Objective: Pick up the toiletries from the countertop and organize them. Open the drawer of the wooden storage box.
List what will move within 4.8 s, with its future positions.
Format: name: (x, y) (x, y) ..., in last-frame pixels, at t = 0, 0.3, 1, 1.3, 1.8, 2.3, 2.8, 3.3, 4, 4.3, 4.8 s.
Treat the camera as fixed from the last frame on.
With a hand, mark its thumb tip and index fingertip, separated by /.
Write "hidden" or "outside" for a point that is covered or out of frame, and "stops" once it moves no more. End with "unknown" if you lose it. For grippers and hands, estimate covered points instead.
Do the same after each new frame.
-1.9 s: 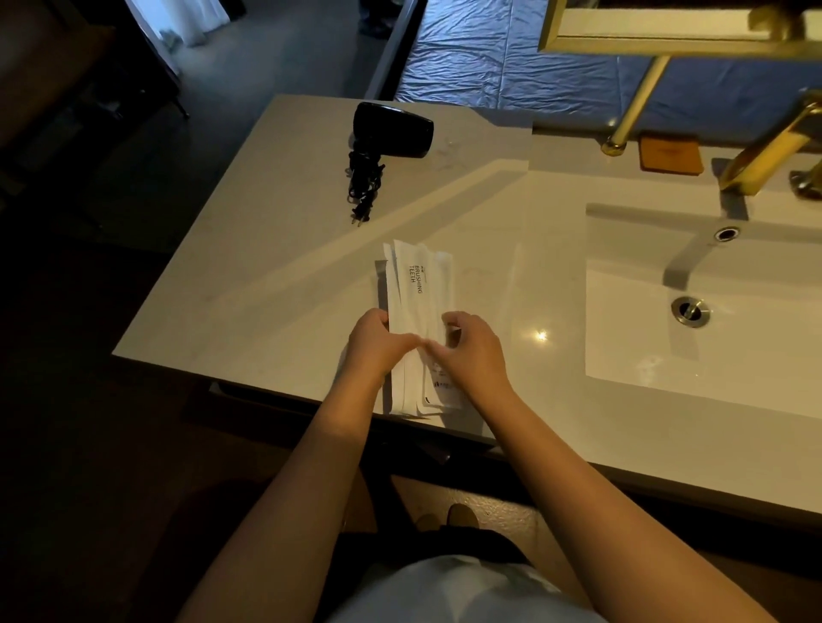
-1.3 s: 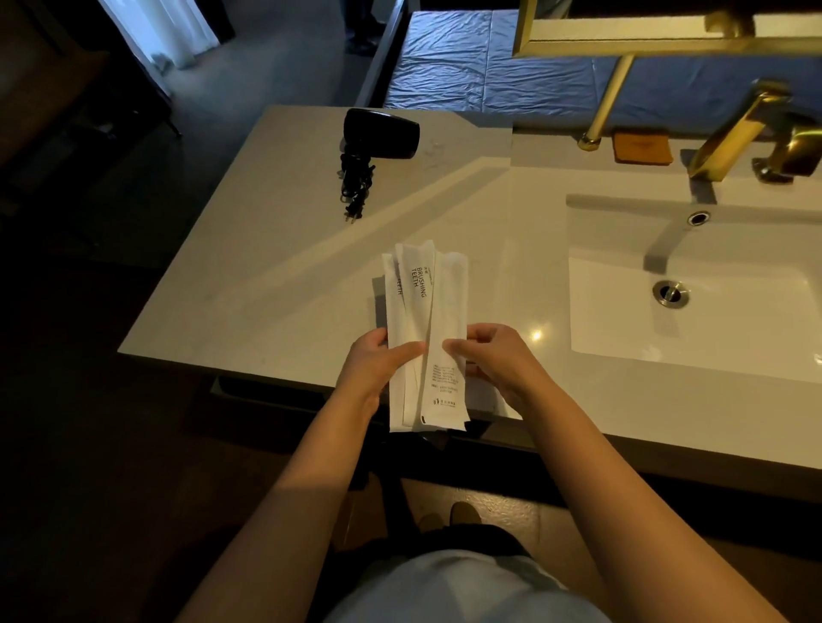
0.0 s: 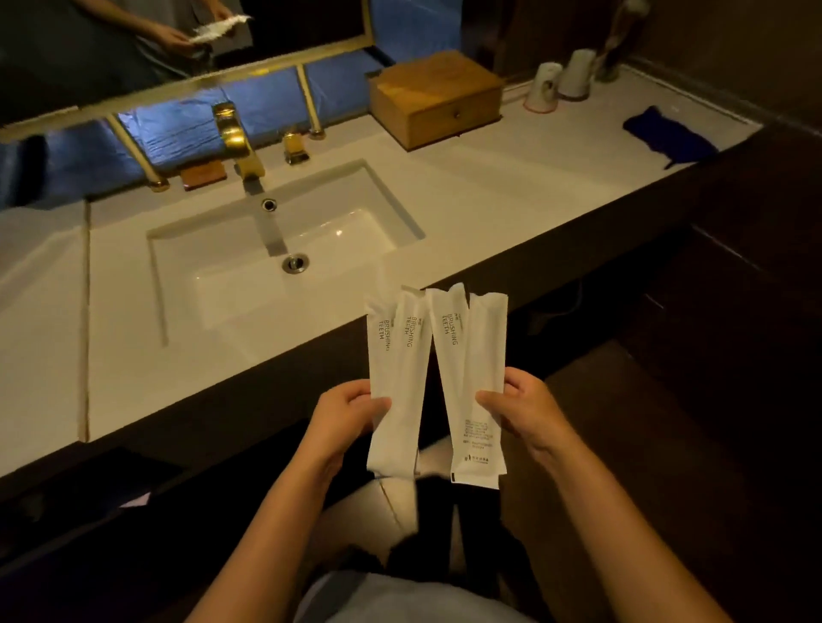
white toothbrush packet: (483, 388) (594, 473) (676, 414) (724, 335) (702, 274) (680, 162) (601, 135) (607, 135) (597, 131) stops
white toothbrush packet: (403, 382) (458, 404) (545, 335) (579, 323) (637, 230) (611, 111) (589, 106) (599, 109) (589, 114) stops
white toothbrush packet: (381, 366) (433, 389) (528, 327) (554, 319) (610, 233) (577, 117) (570, 107) (578, 110) (571, 114) stops
white toothbrush packet: (453, 366) (572, 447) (666, 382) (719, 305) (699, 234) (674, 104) hidden hidden hidden hidden hidden
left hand: (390, 403)/(397, 391) (422, 419)/(433, 414) (524, 323)/(524, 326) (560, 322)/(552, 322) (614, 226)/(614, 222) (585, 113)/(604, 96) (577, 91)/(578, 91) (597, 101)/(584, 85) (584, 132)/(584, 111) (579, 98)/(569, 86) (436, 83)/(421, 71)
right hand: (473, 391)/(474, 375) (587, 481)/(587, 464) (682, 414)/(689, 406) (735, 327)/(732, 320) (713, 263)/(710, 259) (668, 154)/(673, 139) (607, 111)/(606, 110) (610, 123)/(626, 106) (589, 129)/(590, 109) (580, 112)/(579, 112) (471, 106)/(469, 124)

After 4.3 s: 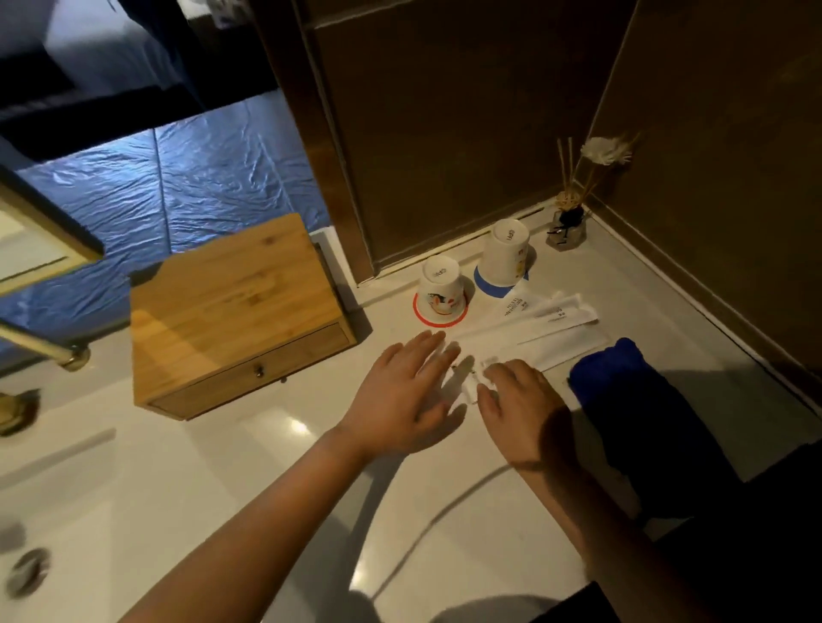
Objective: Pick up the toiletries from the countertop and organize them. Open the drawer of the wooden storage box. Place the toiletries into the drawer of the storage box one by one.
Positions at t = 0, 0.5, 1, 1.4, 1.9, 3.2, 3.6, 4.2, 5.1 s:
white toothbrush packet: (539, 356) (539, 356) (539, 356) (539, 356) (539, 356) (483, 346) (345, 294) (267, 405) (274, 381)
wooden storage box drawer: (257, 372) (257, 372) (260, 369) (272, 418) (285, 441) stops
left hand: (461, 398)/(458, 343) (217, 328)/(208, 290) stops
right hand: (478, 390)/(487, 371) (284, 364)/(288, 385) (257, 375)/(247, 395) (274, 457)/(264, 481) (293, 498)/(283, 528) (448, 359)/(441, 346) (338, 253)/(327, 245) (214, 406)/(209, 411) (245, 433)/(238, 385)

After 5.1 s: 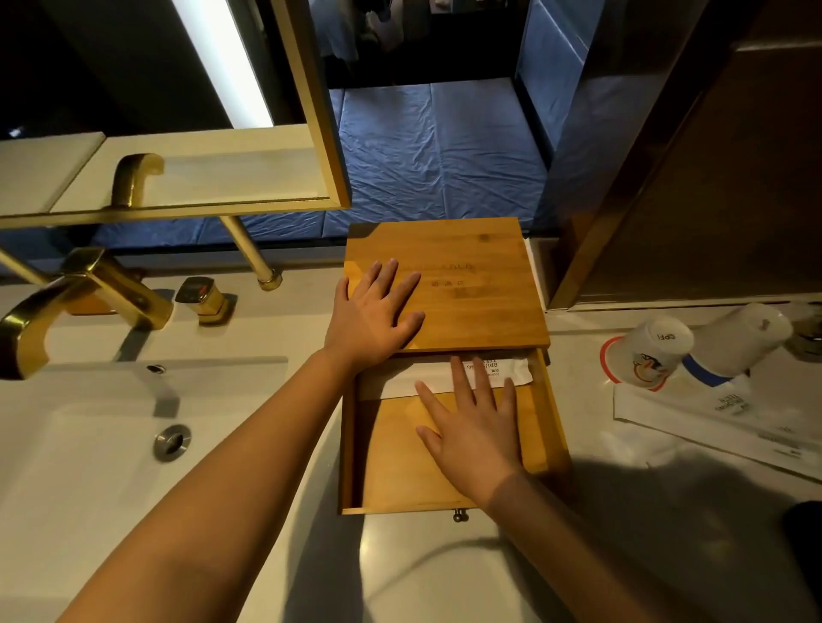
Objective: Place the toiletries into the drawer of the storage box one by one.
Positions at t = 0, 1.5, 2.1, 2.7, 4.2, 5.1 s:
white toothbrush packet: (719, 430) (719, 430) (688, 425) (444, 415) (443, 388) (443, 388)
white toothbrush packet: (694, 414) (694, 414) (694, 414) (694, 414) (694, 414) (654, 424)
right hand: (416, 421)/(419, 369) (630, 438)/(630, 393) (662, 424)/(663, 422) (447, 433)/(438, 421) (643, 443)/(633, 416) (655, 433)/(647, 418)

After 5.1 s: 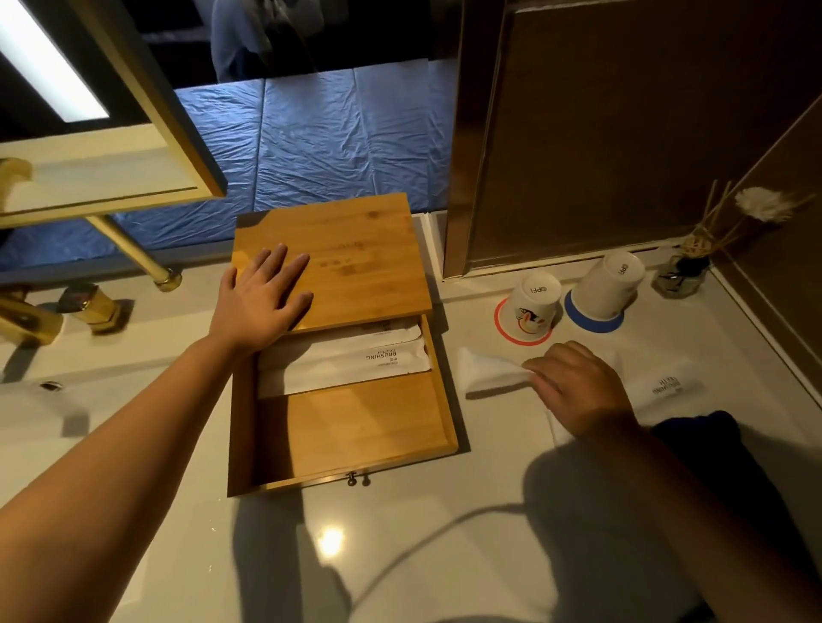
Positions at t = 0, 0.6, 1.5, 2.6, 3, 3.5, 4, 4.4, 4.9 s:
white toothbrush packet: (533, 370) (333, 403) (345, 401) stops
white toothbrush packet: (632, 401) (632, 401) (632, 401) (566, 419) (556, 414) (338, 412) (330, 434) (304, 446) (308, 446)
right hand: (533, 378)/(528, 366) (333, 429)/(316, 408) (317, 438)/(331, 384) (548, 436)/(535, 409) (553, 405)/(547, 401) (373, 450)/(353, 425) (355, 473)/(337, 450) (308, 432)/(317, 389) (342, 427)/(343, 380)

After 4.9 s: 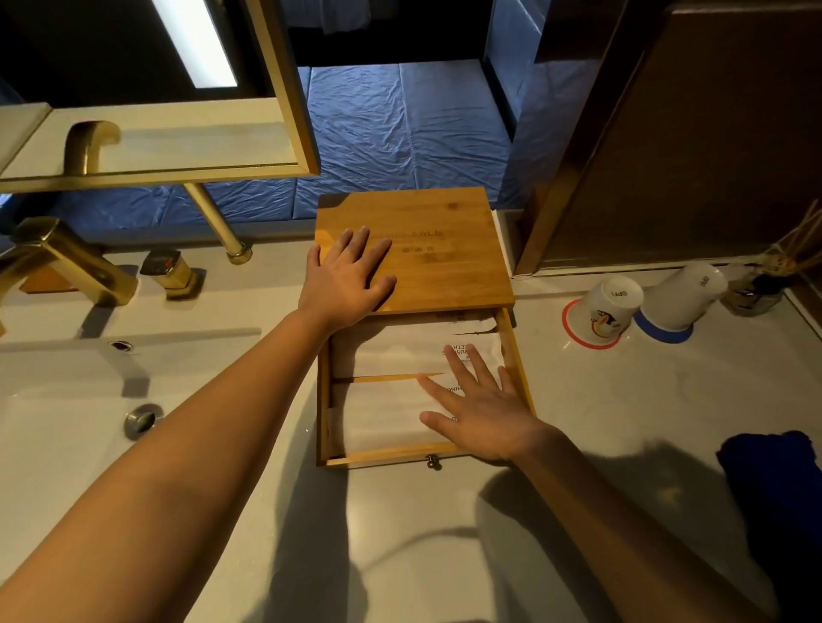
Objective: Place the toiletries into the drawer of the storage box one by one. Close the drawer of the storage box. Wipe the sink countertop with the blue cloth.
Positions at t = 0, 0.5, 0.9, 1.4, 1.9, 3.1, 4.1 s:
wooden storage box drawer: (426, 399) (426, 399) (424, 399) (418, 390) (418, 371) (418, 325) (411, 328)
blue cloth: (774, 511) (774, 511) (774, 511) (774, 511) (774, 511) (774, 511) (734, 492)
left hand: (391, 272)/(386, 235) (392, 272)/(386, 236) (392, 272)/(386, 235) (391, 272)/(387, 236) (390, 271)/(386, 234) (391, 274)/(384, 239) (597, 577)/(545, 500)
right hand: (423, 409)/(419, 365) (435, 469)/(421, 486) (429, 447)/(405, 467) (412, 442)/(403, 463) (420, 408)/(405, 428) (413, 324)/(401, 343) (802, 561)/(782, 484)

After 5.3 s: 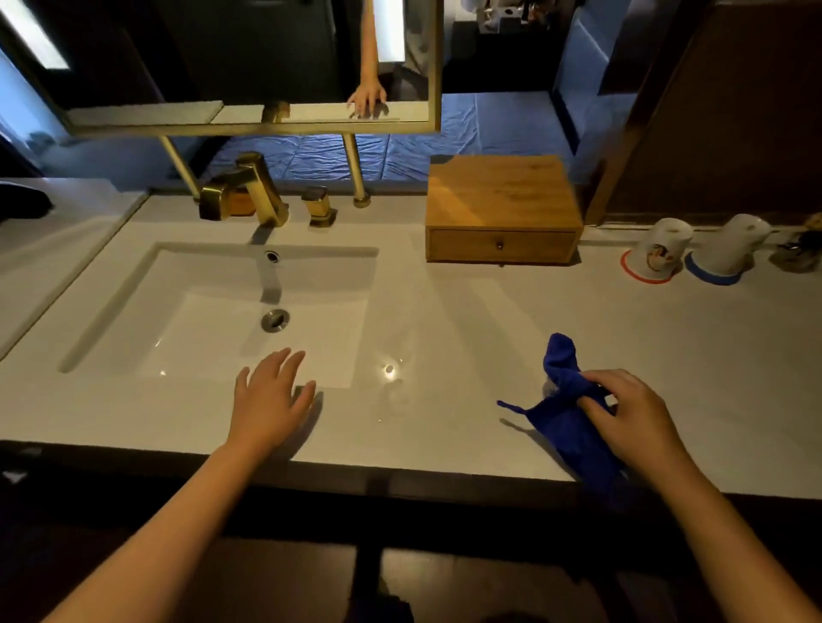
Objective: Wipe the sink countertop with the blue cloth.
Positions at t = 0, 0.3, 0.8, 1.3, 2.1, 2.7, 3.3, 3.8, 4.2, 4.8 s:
blue cloth: (574, 414) (476, 408) (436, 410) (357, 375) (413, 340) (399, 283) (367, 305) (388, 262) (334, 321) (363, 385)
left hand: (310, 378)/(300, 350) (279, 384)/(274, 361) (279, 382)/(275, 358) (279, 380)/(274, 357) (275, 359)/(265, 331) (277, 360)/(269, 339) stops
right hand: (583, 397)/(568, 379) (469, 426)/(485, 388) (419, 409)/(468, 367) (356, 373)/(381, 341) (438, 318)/(459, 295) (394, 301)/(408, 277) (389, 288)/(384, 284) (382, 285)/(391, 269) (347, 317)/(334, 319) (377, 415)/(390, 388)

